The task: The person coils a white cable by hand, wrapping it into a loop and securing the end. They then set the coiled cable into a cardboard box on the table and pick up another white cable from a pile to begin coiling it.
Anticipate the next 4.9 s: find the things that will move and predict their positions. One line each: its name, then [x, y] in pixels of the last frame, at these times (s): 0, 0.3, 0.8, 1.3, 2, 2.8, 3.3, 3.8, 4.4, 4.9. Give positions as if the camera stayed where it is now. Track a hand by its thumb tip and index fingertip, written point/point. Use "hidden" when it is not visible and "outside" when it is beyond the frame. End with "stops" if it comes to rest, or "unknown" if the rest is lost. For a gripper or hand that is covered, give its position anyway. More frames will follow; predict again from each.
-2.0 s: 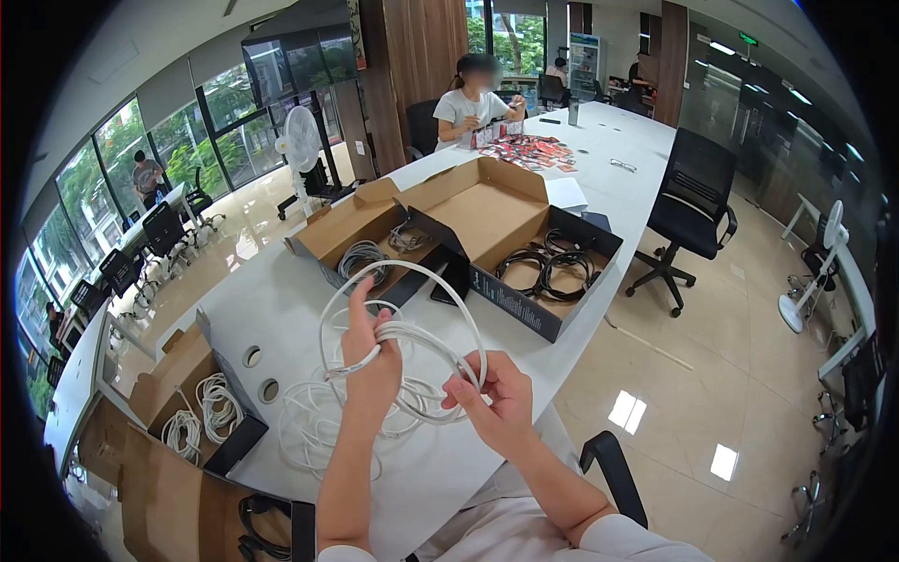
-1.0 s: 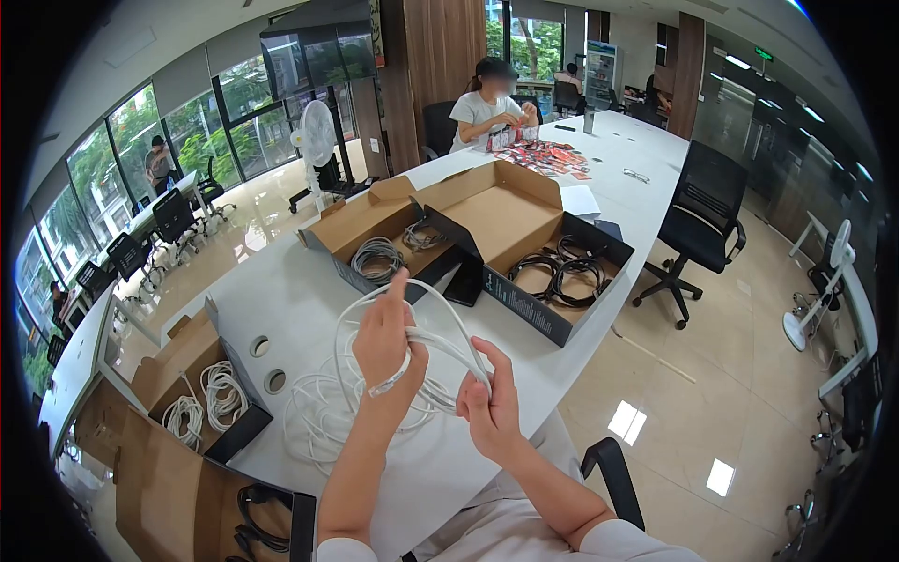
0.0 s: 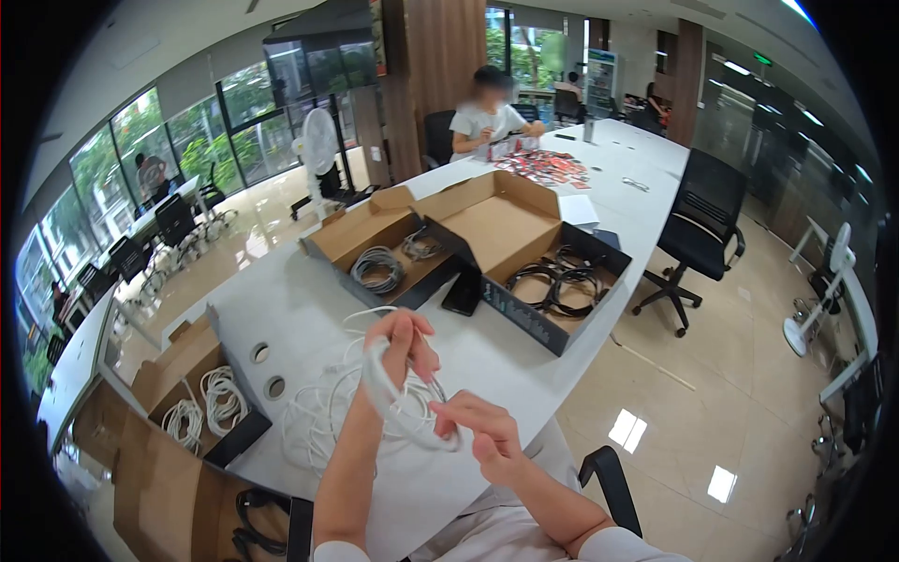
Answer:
long white cable: [407, 400] [307, 379] [340, 401] [350, 414] [358, 408] [440, 360] [461, 352] [443, 331] [429, 345] [426, 345]
left hand: [400, 317]/[427, 332] [320, 297]/[330, 313] [307, 304]/[340, 319] [273, 338]/[311, 330] [305, 346]/[331, 315] [441, 360]/[415, 373] [466, 391]/[457, 373] [431, 367]/[426, 372] [423, 340]/[432, 325] [397, 320]/[390, 349]
right hand: [464, 438]/[436, 405] [445, 396]/[438, 367] [448, 391]/[429, 404] [425, 416]/[425, 420] [437, 395]/[418, 400] [506, 344]/[470, 342] [520, 324]/[490, 321] [478, 353]/[505, 308] [469, 327]/[469, 319] [452, 331]/[454, 335]

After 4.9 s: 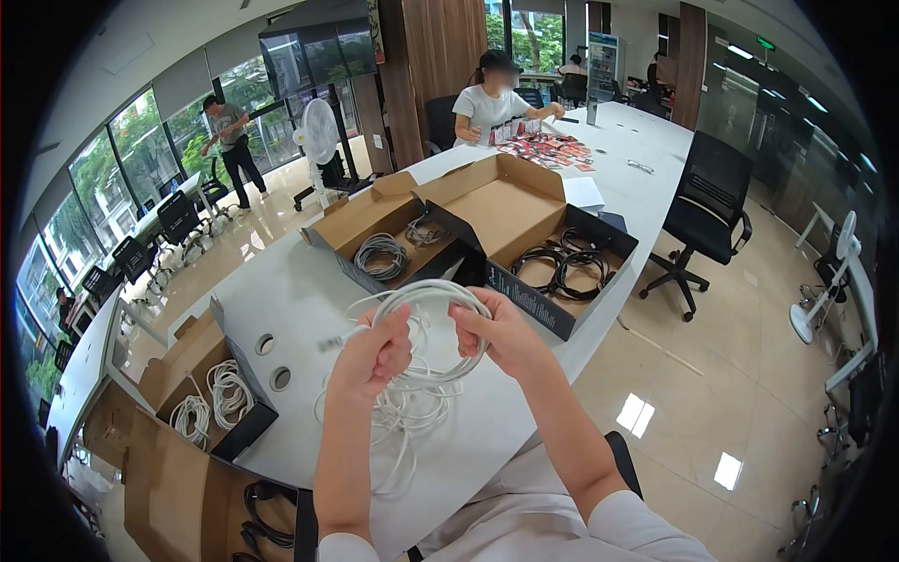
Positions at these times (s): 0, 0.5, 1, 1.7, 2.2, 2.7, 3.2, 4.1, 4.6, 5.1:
long white cable: [428, 332] [436, 326] [446, 324] [320, 279] [261, 287] [296, 285] [331, 306] [128, 397] [206, 316] [225, 304]
left hand: [398, 307]/[392, 336] [409, 328]/[424, 307] [417, 339]/[425, 335] [272, 286]/[279, 325] [217, 304]/[233, 340] [237, 310]/[254, 350] [258, 323]/[274, 370] [112, 447]/[143, 473] [165, 345]/[185, 383] [182, 331]/[201, 373]
right hand: [454, 316]/[457, 321] [471, 313]/[459, 301] [482, 293]/[486, 302] [395, 386]/[390, 349] [385, 419]/[386, 419] [371, 382]/[369, 354] [389, 306]/[375, 306] [435, 307]/[433, 307] [429, 281]/[437, 304] [461, 202]/[452, 220]

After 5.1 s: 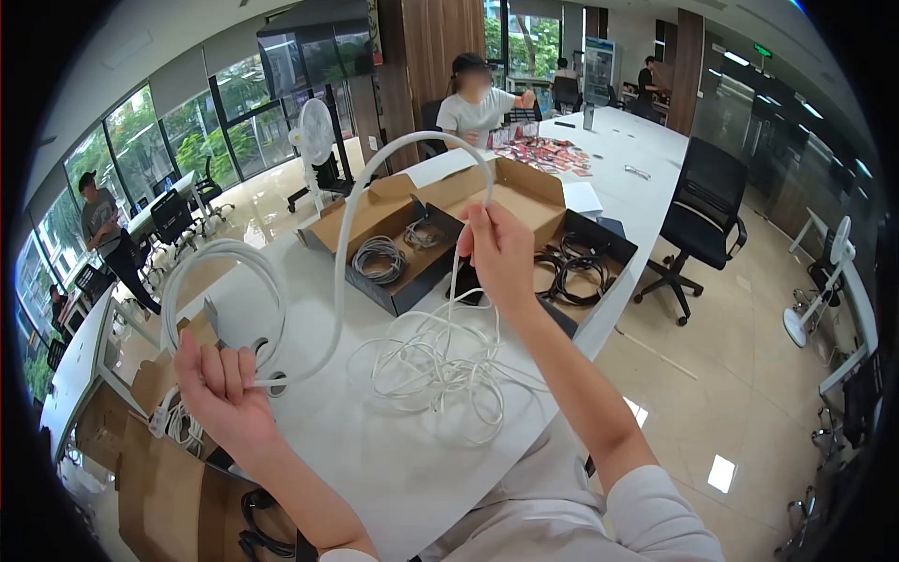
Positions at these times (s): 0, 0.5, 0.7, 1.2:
long white cable: [225, 309] [215, 308] [219, 309] [304, 294]
left hand: [179, 337]/[199, 383] [160, 335]/[185, 373] [166, 335]/[187, 374] [243, 306]/[265, 356]
right hand: [474, 205]/[463, 224] [567, 216]/[565, 212] [557, 244]/[556, 239] [491, 335]/[475, 345]

